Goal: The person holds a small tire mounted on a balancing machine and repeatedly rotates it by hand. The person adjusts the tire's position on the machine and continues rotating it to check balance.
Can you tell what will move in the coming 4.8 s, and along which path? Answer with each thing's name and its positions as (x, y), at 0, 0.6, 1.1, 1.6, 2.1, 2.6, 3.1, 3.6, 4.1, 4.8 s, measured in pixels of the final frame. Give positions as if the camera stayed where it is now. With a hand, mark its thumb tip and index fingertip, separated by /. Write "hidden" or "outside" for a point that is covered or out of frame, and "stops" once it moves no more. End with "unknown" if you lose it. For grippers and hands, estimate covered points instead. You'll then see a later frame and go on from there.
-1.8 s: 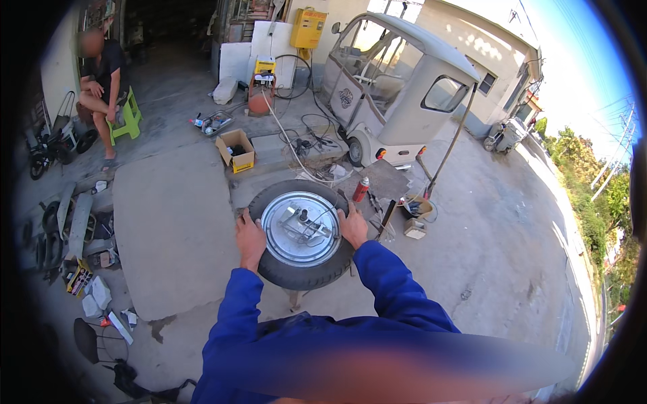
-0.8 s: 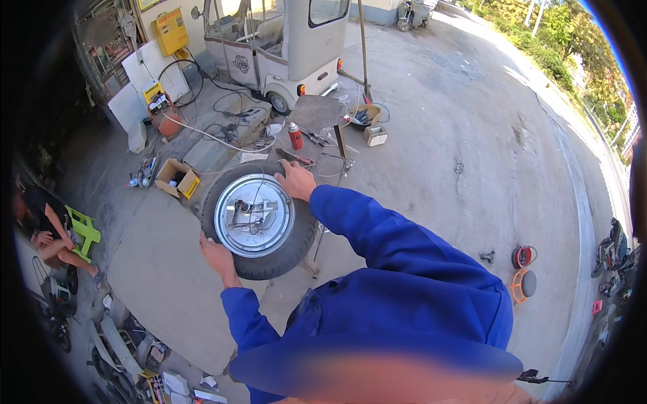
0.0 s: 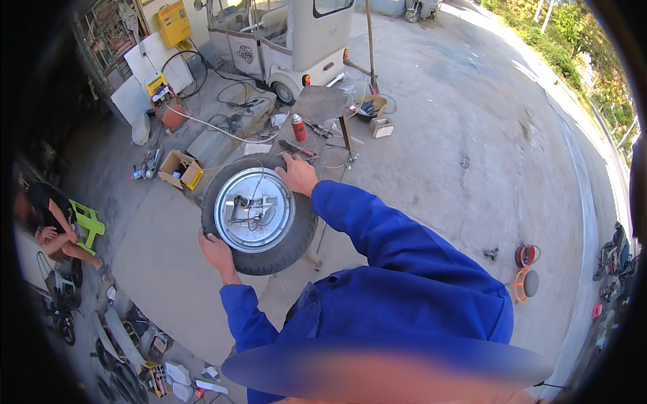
right hand: (277, 170)/(286, 155) (284, 162)/(289, 146) (290, 161)/(296, 145) (289, 162)/(294, 144) (286, 164)/(289, 149) (284, 167)/(286, 151) (289, 169)/(290, 153) stops

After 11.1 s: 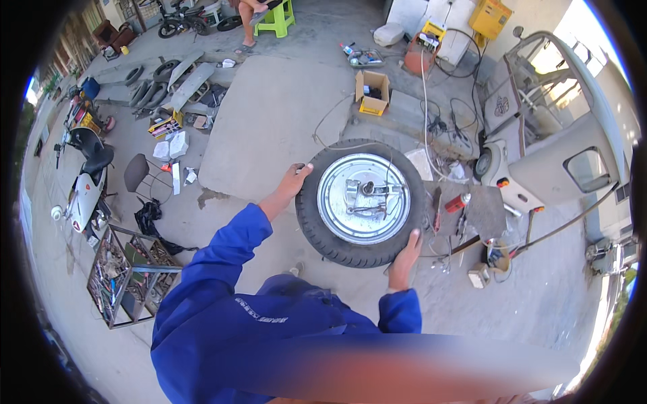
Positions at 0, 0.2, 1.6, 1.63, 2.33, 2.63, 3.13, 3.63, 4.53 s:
left hand: (308, 169)/(304, 173) (329, 151)/(322, 156) (315, 167)/(314, 175) (313, 170)/(311, 177) (336, 148)/(335, 156) (307, 171)/(308, 179) (308, 197)/(296, 199) (332, 148)/(335, 162) (324, 151)/(319, 159)
right hand: (414, 225)/(416, 220) (403, 235)/(408, 229) (404, 214)/(420, 212) (407, 210)/(421, 207) (388, 234)/(410, 235) (408, 206)/(420, 201) (413, 177)/(418, 176) (401, 228)/(414, 228) (397, 223)/(421, 227)

